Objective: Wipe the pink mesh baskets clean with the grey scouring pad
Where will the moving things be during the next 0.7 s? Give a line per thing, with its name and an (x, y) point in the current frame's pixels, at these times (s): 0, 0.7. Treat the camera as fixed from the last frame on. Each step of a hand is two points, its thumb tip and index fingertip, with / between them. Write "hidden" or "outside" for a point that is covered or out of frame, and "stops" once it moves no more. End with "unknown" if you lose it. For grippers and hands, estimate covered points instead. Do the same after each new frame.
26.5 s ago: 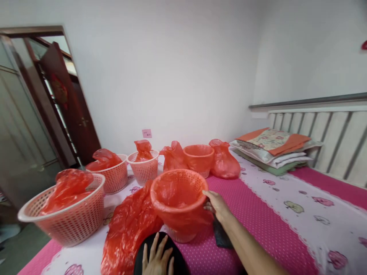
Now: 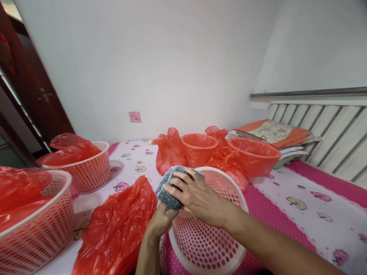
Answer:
grey scouring pad: (177, 186) (189, 173)
left hand: (180, 204)/(180, 192) (181, 201)/(183, 183)
right hand: (178, 200)/(160, 186) (193, 183)/(182, 162)

